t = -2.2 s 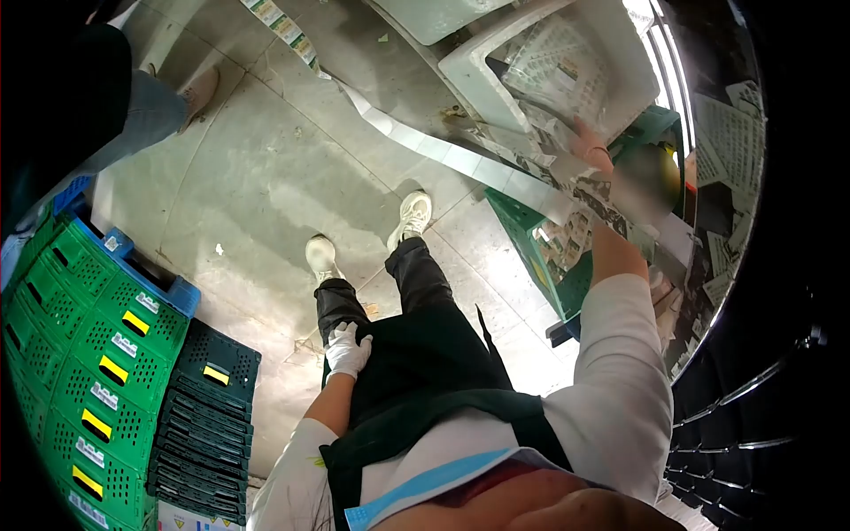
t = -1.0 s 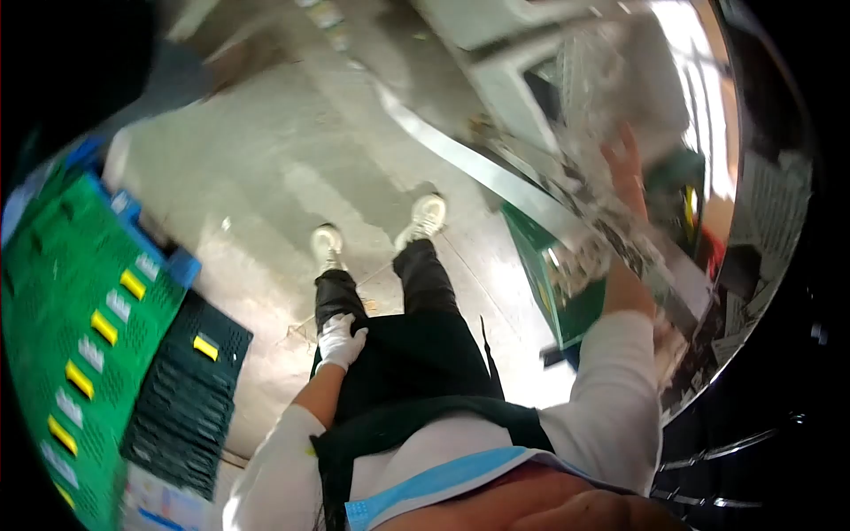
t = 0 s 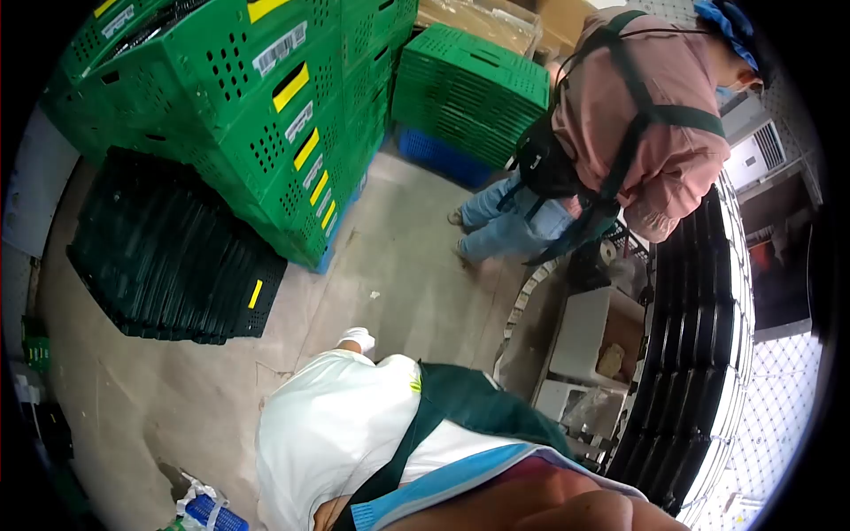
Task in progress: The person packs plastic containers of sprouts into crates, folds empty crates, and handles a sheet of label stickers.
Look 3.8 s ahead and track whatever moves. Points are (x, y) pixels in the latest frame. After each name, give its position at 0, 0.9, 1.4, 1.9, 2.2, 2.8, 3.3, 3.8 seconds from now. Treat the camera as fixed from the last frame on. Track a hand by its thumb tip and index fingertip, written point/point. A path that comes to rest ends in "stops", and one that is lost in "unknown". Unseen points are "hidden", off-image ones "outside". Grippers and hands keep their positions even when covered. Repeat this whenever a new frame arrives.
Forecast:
sheet of green label stickers: hidden hidden outside (517, 3) (514, 5) (514, 2) (521, 20) (548, 38)
left hand: (373, 341)/(367, 338) (426, 137)/(421, 142) (477, 25)/(478, 29) (512, 13)/(512, 7) (507, 16)/(506, 17) (512, 8)/(511, 10) (532, 35)/(536, 38) (542, 28)/(548, 19)
right hand: (541, 408)/(541, 414) (539, 229)/(542, 232) (528, 161)/(531, 165) (497, 148)/(499, 154) (494, 147)/(496, 153) (491, 144)/(494, 151) (514, 44)/(535, 46) (560, 54)/(563, 59)

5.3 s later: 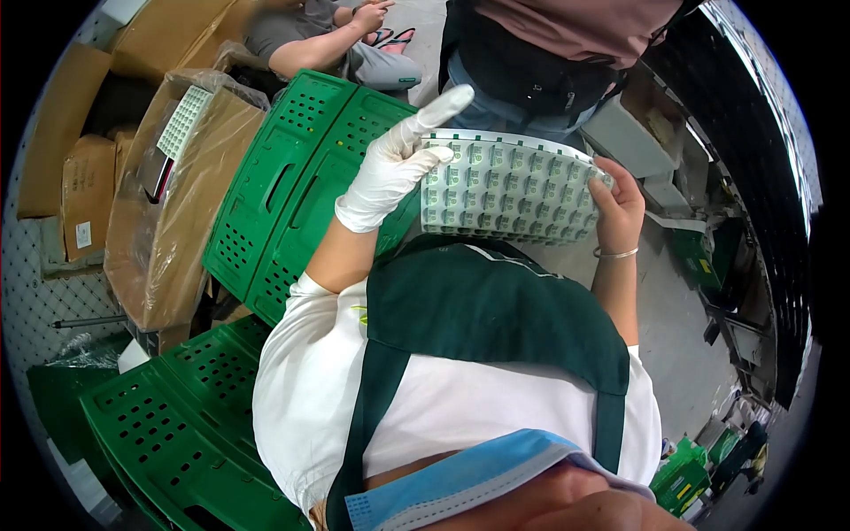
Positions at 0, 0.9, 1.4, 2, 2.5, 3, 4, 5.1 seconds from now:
sheet of green label stickers: (509, 187) (529, 170) (534, 191) (525, 196) (516, 201) (506, 202) (513, 198) (490, 145)
left hand: (452, 155)/(462, 115) (456, 136)/(464, 138) (476, 171)/(487, 148) (456, 162)/(458, 161) (465, 188)/(473, 151) (443, 172)/(453, 156) (441, 177)/(439, 161) (412, 142)/(412, 128)
right hand: (592, 181)/(594, 160) (601, 188)/(601, 176) (605, 194)/(609, 174) (594, 195)/(596, 177) (600, 196)/(600, 182) (591, 196)/(589, 190) (580, 200)/(579, 200) (578, 211)/(592, 197)

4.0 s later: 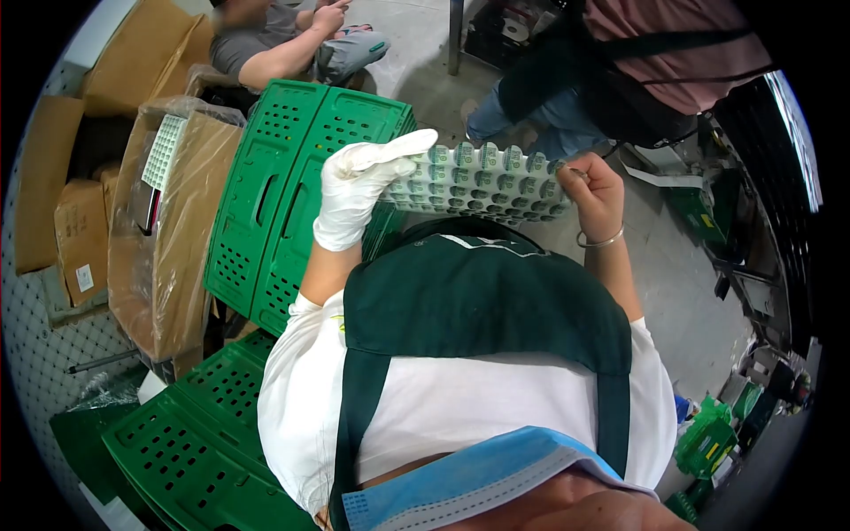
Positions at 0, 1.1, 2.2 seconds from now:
sheet of green label stickers: (478, 182) (437, 135) (443, 141)
left hand: (409, 169)/(405, 153) (378, 139)/(375, 124) (379, 139)/(373, 135)
right hand: (560, 171)/(560, 172) (560, 183)/(573, 166) (545, 104)/(539, 90)

